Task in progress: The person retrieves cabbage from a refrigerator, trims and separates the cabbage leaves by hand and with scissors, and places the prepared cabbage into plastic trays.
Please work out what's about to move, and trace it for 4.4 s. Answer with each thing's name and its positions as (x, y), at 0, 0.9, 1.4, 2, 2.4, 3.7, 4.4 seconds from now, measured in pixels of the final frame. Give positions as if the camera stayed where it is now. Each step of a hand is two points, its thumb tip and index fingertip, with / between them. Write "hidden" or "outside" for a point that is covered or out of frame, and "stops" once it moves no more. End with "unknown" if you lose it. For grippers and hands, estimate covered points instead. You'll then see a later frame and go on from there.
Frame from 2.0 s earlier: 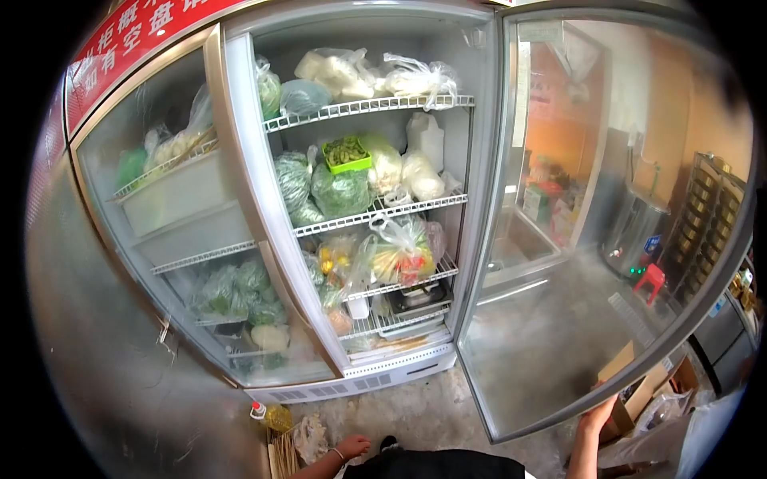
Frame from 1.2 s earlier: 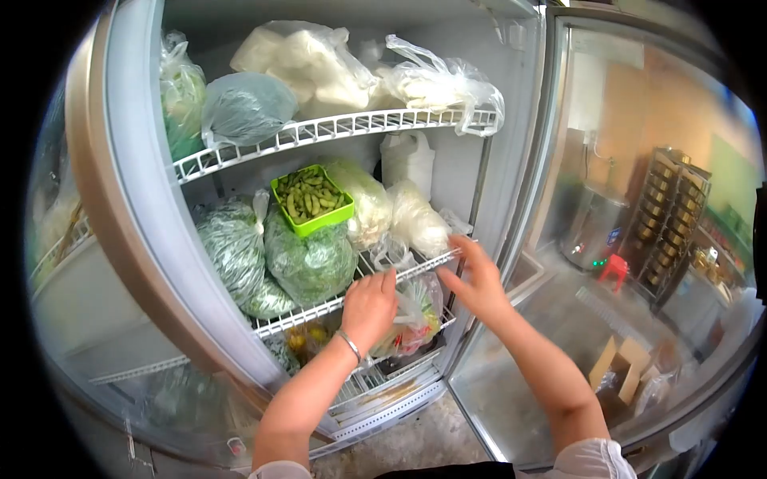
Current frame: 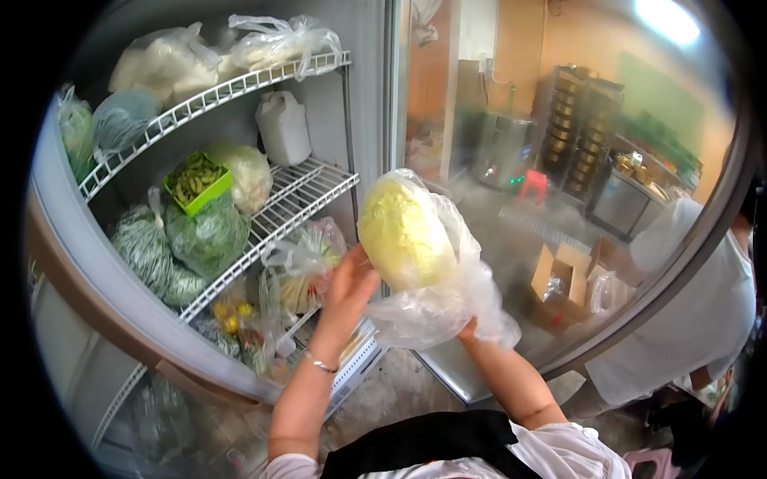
glass refrigerator door: (551, 204) (551, 204) (548, 177) (368, 243) (354, 235) (380, 194) hidden
clear plastic bag: (441, 287) hidden hidden hidden hidden hidden (487, 208)
right hand: (470, 276)/(437, 264) (544, 375)/(516, 366) (632, 307)/(606, 292) outside/(420, 467) (445, 431)/(424, 431) (498, 337)/(513, 303) (513, 224)/(512, 219)

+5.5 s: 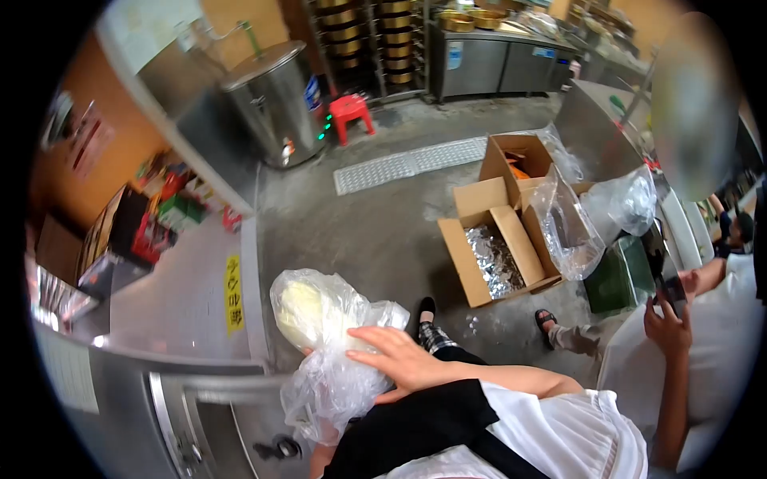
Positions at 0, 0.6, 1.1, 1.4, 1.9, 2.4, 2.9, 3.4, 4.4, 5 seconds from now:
napa cabbage head: hidden (351, 121) (404, 69) (431, 51) (474, 42) (529, 42) (566, 51) (605, 67) (644, 101) (646, 103)
clear plastic bag: (336, 353) (406, 163) (445, 104) (456, 92) (489, 62) (536, 64) (567, 81) (602, 95) (637, 125) (659, 119)
right hand: (378, 393)/(351, 354) (422, 104)/(423, 102) (487, 50)/(488, 50) (510, 49)/(517, 47) (508, 22)/(511, 23) (541, 25)/(544, 24) (574, 58)/(574, 61) (608, 70)/(611, 74) (642, 97)/(642, 106) (647, 99)/(647, 110)

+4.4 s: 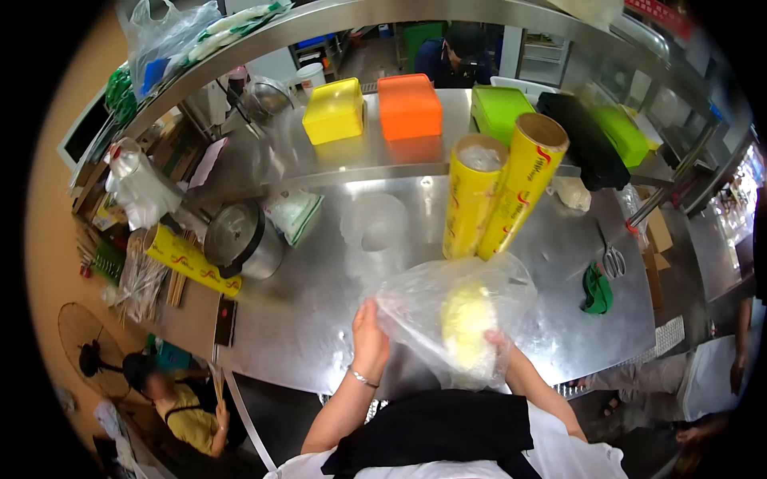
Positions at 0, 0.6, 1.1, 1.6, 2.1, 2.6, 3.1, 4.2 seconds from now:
napa cabbage head: (469, 327) (465, 317) (427, 304) (429, 314) stops
clear plastic bag: (449, 317) (301, 313) (315, 272) stops
orange plastic tray: (409, 108) (409, 108) (409, 108) (409, 108) (402, 99) (388, 100) (461, 290) (503, 326)
orange plastic tray: (409, 102) (409, 102) (409, 102) (409, 102) (405, 95) (392, 94) (467, 299) (553, 321)
left hand: (373, 301)/(382, 297) (243, 269)/(239, 248) (347, 320)/(349, 299) (366, 143)/(363, 124) (383, 161)/(384, 146) (388, 163)/(385, 151) (404, 301)/(419, 266) (481, 357)/(470, 335)
right hand: (482, 334)/(467, 323) (489, 311)/(477, 298) (424, 318)/(449, 293) (396, 196)/(412, 140) (388, 136)/(417, 99) (391, 87)/(387, 97) (522, 322)/(482, 301) (573, 330)/(573, 319)

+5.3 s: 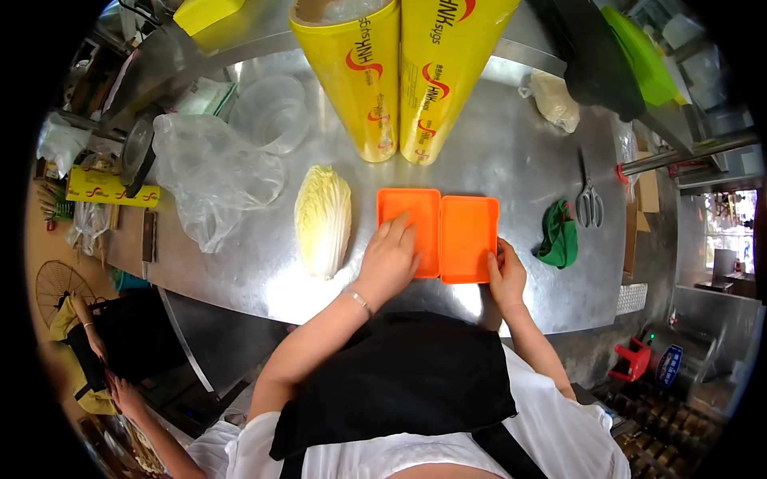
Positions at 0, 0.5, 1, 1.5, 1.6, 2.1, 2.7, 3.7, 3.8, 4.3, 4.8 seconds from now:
napa cabbage head: (322, 220) (322, 220) (308, 212) (222, 282) (240, 271) (274, 235) (279, 237) (307, 240) (292, 231) (308, 232) (309, 224)
clear plastic bag: (216, 177) (216, 177) (223, 218) (251, 263) (261, 257) (292, 197) stops
cabbage leaves: hidden hidden hidden hidden hidden hidden hidden hidden hidden (261, 225) (253, 245)
left hand: (414, 252)/(413, 224) (420, 242)/(432, 209) (329, 245)/(285, 209) (229, 329)/(231, 278) (246, 302)/(232, 272) (236, 260)/(275, 230) (262, 233)/(288, 221) (263, 263)/(258, 229) (269, 259)/(268, 224) (269, 234)/(271, 215) (262, 253)/(265, 234)
right hand: (490, 256)/(498, 240) (491, 254)/(497, 241) (493, 252)/(498, 235) (406, 284)/(402, 276) (405, 287)/(401, 279) (323, 252)/(326, 227) (282, 231)/(304, 207) (314, 222)/(299, 216) (300, 215)/(297, 206) (308, 219)/(321, 211) (311, 207)/(315, 210)

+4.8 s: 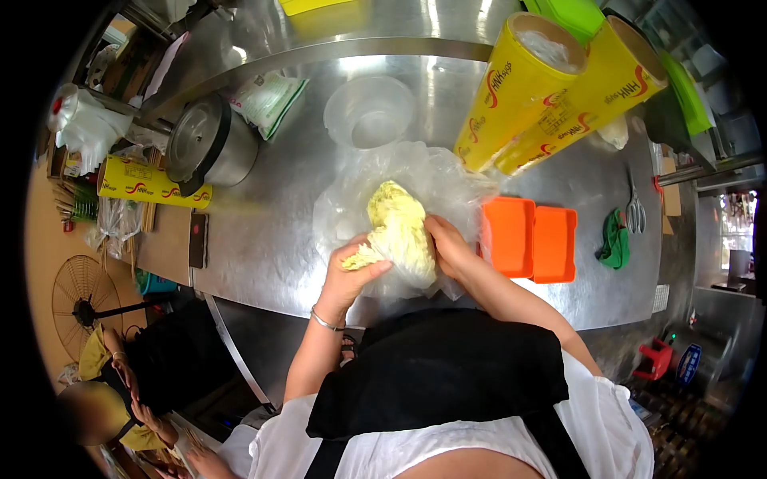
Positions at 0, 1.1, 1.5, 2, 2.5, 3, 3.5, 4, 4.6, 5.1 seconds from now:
napa cabbage head: (401, 230) (380, 209) stops
cabbage leaves: (372, 251) (481, 243) (518, 254) (525, 237) (579, 210) (597, 207) (592, 213) (581, 212) (568, 241) (533, 234)
metal scissors: (635, 206) (635, 206) (635, 206) (628, 200) (643, 243) (579, 274) (584, 260) (578, 268) stops
left hand: (386, 260)/(384, 240) (414, 236)/(414, 209) (512, 244)/(516, 233) (522, 229)/(516, 216) (584, 206)/(573, 192) (604, 202)/(594, 192) (597, 209)/(589, 202) (586, 213)/(579, 207) (561, 263)/(560, 240) (516, 239)/(497, 196)
right hand: (422, 214)/(415, 216) (475, 268)/(464, 244) (538, 262)/(527, 246) (634, 221)/(637, 214) (642, 248)/(642, 236) (599, 276)/(581, 263) (609, 265)/(582, 254) (604, 269)/(581, 272) (590, 275)/(590, 258) (538, 267)/(537, 255)

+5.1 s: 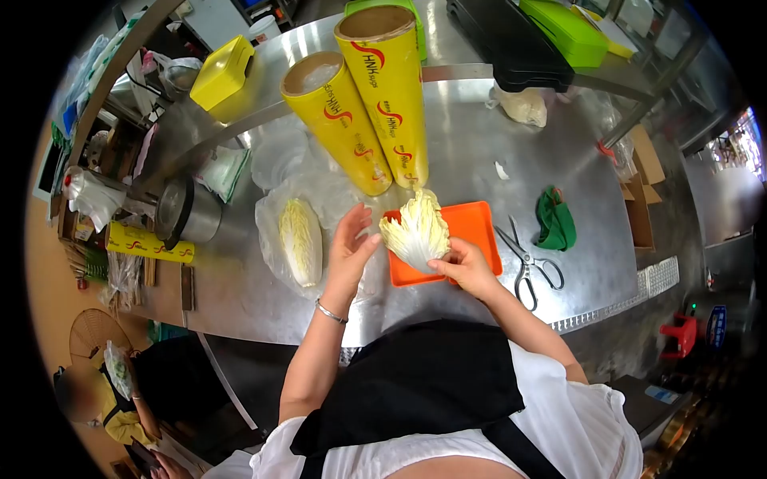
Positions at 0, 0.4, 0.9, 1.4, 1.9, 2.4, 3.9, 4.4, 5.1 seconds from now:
cabbage leaves: (417, 232) (418, 244) (413, 259) (405, 259) (409, 258) (407, 257) (400, 263) stops
left hand: (382, 239)/(363, 206) (406, 247)/(399, 229) (394, 238)/(394, 241) (355, 222)/(370, 234) (344, 260)/(369, 263) (363, 274)/(339, 237) (400, 276)/(392, 252) (378, 251)/(386, 258) (369, 253)/(383, 253)
right hand: (430, 263)/(430, 252) (429, 283)/(432, 275) (428, 300)/(429, 288) (426, 302)/(428, 289) (425, 296)/(424, 278) (424, 295)/(422, 277) (421, 298)/(416, 279) stops

